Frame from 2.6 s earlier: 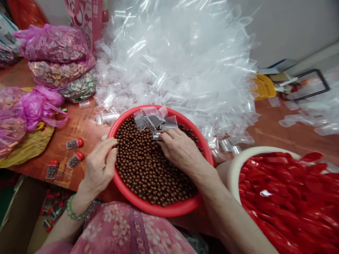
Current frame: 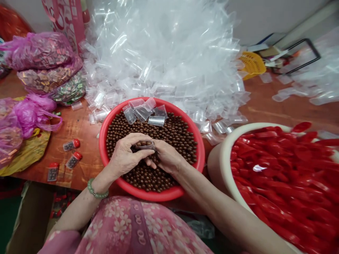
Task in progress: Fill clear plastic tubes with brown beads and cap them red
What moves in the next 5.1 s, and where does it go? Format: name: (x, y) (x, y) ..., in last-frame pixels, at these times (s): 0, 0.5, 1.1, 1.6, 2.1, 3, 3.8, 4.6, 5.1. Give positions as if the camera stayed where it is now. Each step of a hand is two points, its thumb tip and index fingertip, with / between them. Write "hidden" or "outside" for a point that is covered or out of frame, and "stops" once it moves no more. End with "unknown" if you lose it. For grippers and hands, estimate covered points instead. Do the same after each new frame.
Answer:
clear plastic tube: (145, 147) (141, 148) (138, 151) (132, 142) (136, 146) (134, 148) (188, 130) (157, 137) (151, 132)
left hand: (152, 151)/(153, 143) (150, 154)/(150, 147) (151, 161)/(152, 156) (145, 147)/(144, 143) (147, 147)/(142, 143) (146, 151)/(141, 148) (203, 136)/(199, 134) (173, 145)/(171, 146) (168, 139)/(163, 139)
right hand: (141, 141)/(137, 148) (151, 146)/(147, 138) (143, 156)/(148, 153) (156, 161)/(156, 152) (288, 170)/(337, 157) (264, 168)/(276, 163) (293, 167)/(300, 162) (169, 136)/(169, 124) (154, 138)/(153, 126)

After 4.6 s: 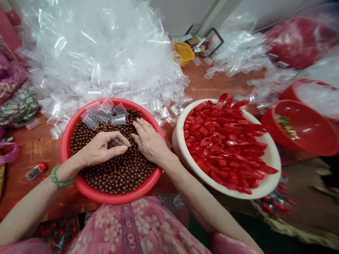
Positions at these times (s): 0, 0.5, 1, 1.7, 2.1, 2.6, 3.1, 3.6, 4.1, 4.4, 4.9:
clear plastic tube: (115, 144) (106, 141) (94, 138) (97, 144) (100, 146) (98, 146) (101, 151) (100, 162) (105, 166) (105, 165) (111, 155)
handful of red caps: hidden hidden hidden hidden (207, 136) (227, 137) (138, 131) (130, 130) stops
red plastic cap: hidden hidden hidden hidden hidden hidden hidden hidden (126, 144) (129, 142) (133, 146)
left hand: (129, 148)/(131, 148) (121, 144)/(121, 144) (104, 136)/(107, 133) (103, 143)/(107, 138) (108, 143)/(110, 140) (108, 144)/(108, 141) (112, 150)/(111, 145) (110, 161)/(110, 157) (115, 168)/(115, 160) (115, 166)/(116, 158) (125, 156)/(119, 148)
right hand: (132, 135)/(131, 123) (121, 140)/(118, 129) (103, 147)/(97, 132) (192, 148)/(191, 127) (192, 144)/(189, 136) (213, 137)/(212, 130) (134, 142)/(129, 128) (133, 140)/(129, 140) (127, 145)/(125, 148) (129, 139)/(132, 133) (134, 148)/(133, 143)

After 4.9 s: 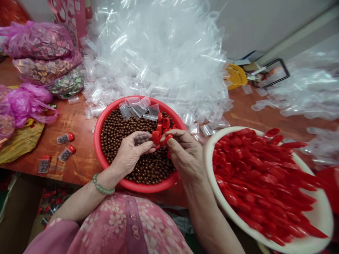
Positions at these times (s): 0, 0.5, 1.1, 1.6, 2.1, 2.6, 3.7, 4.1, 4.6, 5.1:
clear plastic tube: (142, 140) (145, 141) (141, 146) (144, 149) (144, 152) (142, 147) (89, 137) (77, 135) stops
clear plastic tube: (126, 111) (126, 111) (126, 111) (126, 111) (126, 111) (126, 111) (126, 111) (131, 119) (140, 133) (148, 157)
red plastic cap: (166, 139) (158, 135) (165, 137) (150, 140) (147, 145) (146, 140) (84, 139) (70, 139) stops
left hand: (158, 143)/(151, 137) (157, 146)/(156, 140) (153, 149)/(151, 146) (159, 156)/(154, 157) (158, 158)/(150, 163) (157, 153)/(147, 160) (85, 136)/(81, 127) (128, 113)/(129, 116) (135, 133)/(142, 129) (146, 166)/(146, 164)
right hand: (167, 140)/(166, 137) (158, 138)/(157, 124) (169, 135)/(166, 128) (148, 142)/(150, 135) (149, 147)/(145, 144) (137, 156)/(138, 131) (143, 145)/(141, 137) (145, 142)/(143, 135) (140, 136)/(137, 120) (153, 170)/(139, 156)

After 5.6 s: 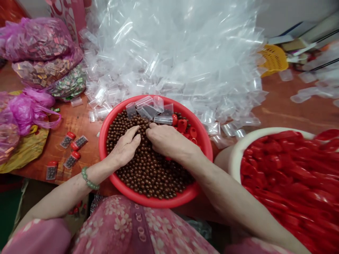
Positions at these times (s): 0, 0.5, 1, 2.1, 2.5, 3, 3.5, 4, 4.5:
clear plastic tube: (150, 156) (143, 143) (146, 140) (143, 145) (140, 147) (139, 150) (133, 148) (141, 157) (137, 155)
red plastic cap: hidden hidden hidden (165, 148) (172, 142) (154, 137) (151, 160) (183, 150) (163, 136)
left hand: (139, 136)/(141, 126) (141, 138)/(139, 124) (148, 144)/(152, 136) (151, 153)/(151, 143) (153, 157)/(151, 142) (153, 159)/(151, 146) (148, 153)/(146, 151) (157, 166)/(155, 162) (138, 143)/(151, 149)
right hand: (154, 136)/(150, 139) (142, 150)/(138, 135) (145, 147)/(138, 131) (173, 151)/(161, 146) (166, 147)/(167, 141) (159, 144)/(152, 133) (145, 167)/(147, 159) (156, 149)/(173, 153) (154, 139)/(151, 137)

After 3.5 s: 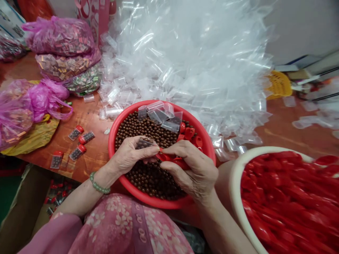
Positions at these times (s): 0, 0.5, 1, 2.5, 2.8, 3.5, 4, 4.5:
clear plastic tube: (145, 145) (154, 153) (149, 151) (145, 147) (144, 146) (143, 150) (144, 147) (146, 147)
red plastic cap: (165, 155) (195, 151) (175, 137) (161, 145) (162, 143) (152, 139) (162, 141) (152, 137)
left hand: (162, 149)/(157, 149) (170, 162)/(165, 160) (152, 139)/(162, 148) (144, 136)/(154, 146) (144, 136)/(156, 143) (149, 138)/(154, 152) (148, 140)/(158, 143) (146, 142)/(156, 148)
right hand: (157, 162)/(160, 154) (169, 147)/(185, 153) (167, 138)/(162, 137) (163, 145)/(152, 131) (160, 143)/(163, 131) (154, 142)/(152, 136) (164, 143)/(161, 136) (154, 140)/(156, 133)

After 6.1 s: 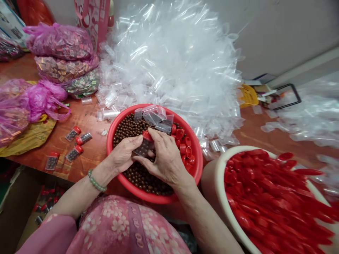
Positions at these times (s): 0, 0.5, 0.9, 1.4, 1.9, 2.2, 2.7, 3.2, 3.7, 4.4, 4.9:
clear plastic tube: (144, 146) (152, 158) (148, 156) (91, 149) (61, 145) (66, 144) (74, 140) stops
clear plastic tube: (163, 128) (163, 128) (163, 128) (163, 128) (163, 126) (164, 125) (150, 137) (153, 146) (156, 146) (153, 140) (145, 145)
red plastic cap: (148, 135) (153, 148) (118, 147) (89, 146) (68, 145) (75, 139) (77, 137) stops
bead-filled tube with red cap: (52, 161) (52, 161) (52, 161) (57, 153) (61, 146) (63, 142) (66, 143) stops
left hand: (148, 136)/(153, 145) (150, 133)/(155, 151) (149, 137)/(152, 152) (73, 131)/(73, 132) (70, 149)/(54, 143) (73, 140)/(57, 134) (145, 171)/(135, 143) (148, 159)/(142, 139) (154, 150)/(158, 139) (151, 148)/(155, 144) (156, 150)/(151, 153)
right hand: (136, 155)/(147, 127) (145, 161)/(149, 140) (142, 160)/(146, 141) (159, 150)/(158, 141) (164, 131)/(162, 125) (166, 128)/(161, 121) (149, 138)/(149, 136) (149, 146)/(154, 148) (150, 144)/(153, 149) (153, 149)/(148, 139) (145, 150)/(154, 150)

